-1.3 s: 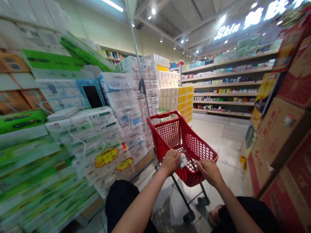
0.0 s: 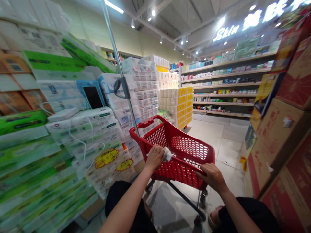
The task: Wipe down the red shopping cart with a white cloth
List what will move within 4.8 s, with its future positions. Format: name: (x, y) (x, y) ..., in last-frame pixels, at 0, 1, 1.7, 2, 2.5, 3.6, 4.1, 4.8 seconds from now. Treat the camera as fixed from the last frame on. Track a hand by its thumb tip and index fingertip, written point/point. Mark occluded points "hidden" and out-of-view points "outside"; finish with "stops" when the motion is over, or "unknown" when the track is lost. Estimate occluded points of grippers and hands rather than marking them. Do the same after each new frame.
red shopping cart: (175, 157) (177, 149) (180, 147) stops
white cloth: (166, 154) (175, 156) (175, 164) (172, 166) (164, 162) (171, 166) (158, 162) (163, 166)
left hand: (166, 155)/(166, 150) (177, 157)/(177, 155) (179, 170)/(178, 163) (173, 171)/(173, 165) (170, 165)/(171, 162) (181, 174)/(181, 168) (165, 167)/(167, 162) (175, 161)/(175, 154)
right hand: (197, 171)/(202, 173) (186, 174)/(186, 160) (184, 169)/(184, 168) (182, 173)/(184, 170) (180, 171)/(182, 168) (185, 171)/(186, 172) (179, 173)/(183, 172) (177, 164)/(175, 154)

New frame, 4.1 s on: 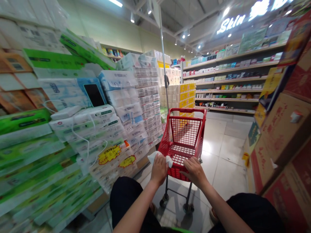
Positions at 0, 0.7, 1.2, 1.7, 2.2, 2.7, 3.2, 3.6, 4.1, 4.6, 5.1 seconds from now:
white cloth: (161, 159) (166, 162) (179, 167) (196, 160) (196, 148) (195, 156) (197, 151) (200, 157) (199, 153) (200, 157) (209, 157)
left hand: (168, 164)/(169, 159) (177, 158)/(177, 151) (175, 154)/(176, 156) (179, 161)/(176, 165) (184, 164)/(180, 166) (179, 163)/(176, 166) (183, 168)/(179, 169) (188, 165)/(184, 165) (189, 162)/(188, 162) (191, 163)/(192, 158) (184, 166)/(183, 157)
right hand: (182, 169)/(185, 168) (179, 160)/(178, 151) (181, 163)/(179, 159) (200, 160)/(195, 155) (203, 148)/(197, 144) (200, 156)/(196, 151) (202, 149)/(198, 143) (205, 161)/(200, 153) (204, 156)/(203, 147) (194, 164)/(192, 153) (216, 164)/(212, 155)

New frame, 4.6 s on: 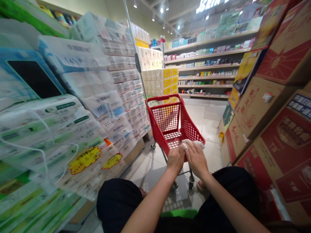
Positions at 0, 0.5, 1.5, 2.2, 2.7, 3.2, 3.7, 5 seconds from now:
red shopping cart: (173, 131) (175, 132) (170, 135) (165, 136) (167, 137) (172, 137) (175, 138) (176, 139)
white cloth: (193, 145) (200, 143) (188, 149) (187, 144) (190, 141) (175, 137) (203, 135) (173, 134)
left hand: (184, 152)/(184, 146) (177, 157)/(175, 147) (182, 156)/(179, 147) (174, 143)/(171, 137) (172, 143)/(171, 137) (164, 137)/(163, 133) (169, 139)/(167, 129) (167, 134)/(167, 131)
right hand: (187, 152)/(185, 142) (207, 148)/(203, 140) (189, 152)/(188, 148) (184, 146)/(185, 143) (194, 144)/(191, 138) (176, 139)/(176, 133) (204, 140)/(203, 134) (171, 147)/(171, 134)

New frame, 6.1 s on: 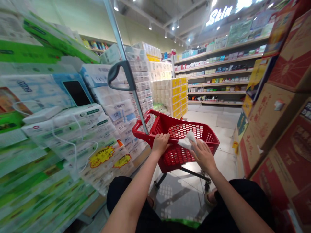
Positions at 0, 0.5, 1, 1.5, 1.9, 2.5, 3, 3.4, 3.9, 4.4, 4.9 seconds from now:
white cloth: (188, 142) (225, 142) (195, 140) (198, 145) (184, 142) (209, 144) (210, 146) (210, 147) (208, 152) stops
right hand: (192, 151)/(190, 141) (232, 139)/(236, 135) (196, 142)/(194, 133) (200, 140)/(196, 136) (183, 146)/(181, 136) (213, 150)/(206, 140) (210, 149)/(207, 141) (210, 149)/(207, 141) (207, 151)/(208, 140) (210, 150)/(209, 140) (207, 148)/(206, 140)

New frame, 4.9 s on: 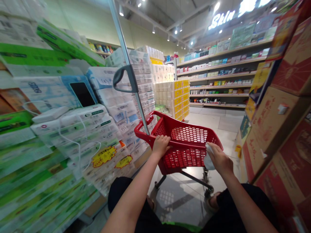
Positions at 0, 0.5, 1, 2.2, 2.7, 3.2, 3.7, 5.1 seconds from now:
red shopping cart: (178, 144) (177, 144) (178, 144) (174, 141) (168, 143) (167, 142) (169, 141) (171, 141)
white cloth: (209, 155) (182, 150) (212, 154) (202, 161) (203, 162) (192, 167) (197, 160) (191, 163)
left hand: (171, 147)/(169, 141) (170, 146)/(169, 141) (172, 147)/(171, 142) (173, 142)/(172, 141) (184, 156)/(181, 156) (177, 153)/(173, 155) (173, 152)/(171, 153) (186, 162)/(182, 161)
right hand: (208, 151)/(208, 142) (182, 156)/(179, 142) (213, 159)/(209, 145) (202, 160)/(200, 148) (206, 157)/(198, 150) (193, 160)/(188, 155) (196, 154)/(192, 151) (193, 158)/(187, 152)

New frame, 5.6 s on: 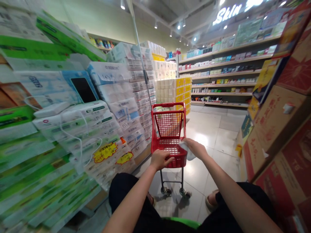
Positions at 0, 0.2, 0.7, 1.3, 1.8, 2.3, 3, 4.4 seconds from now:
red shopping cart: (169, 138) (169, 139) (170, 138) (171, 139) (171, 140) (171, 140) (177, 136) (187, 138)
white cloth: (188, 150) (186, 154) (188, 155) (187, 148) (187, 153) (186, 145) (176, 158) (187, 147)
left hand: (173, 158)/(168, 159) (173, 157)/(168, 159) (176, 157)/(170, 158) (176, 160)/(171, 160) (174, 160)/(170, 161) (171, 160)/(167, 161) (173, 149)/(174, 142) (173, 155)/(167, 157)
right hand: (186, 143)/(183, 141) (186, 149)/(181, 146) (185, 147)/(182, 147) (189, 143)/(187, 140) (187, 153)/(183, 146) (189, 146)/(183, 143) (176, 156)/(170, 152) (189, 147)/(184, 140)

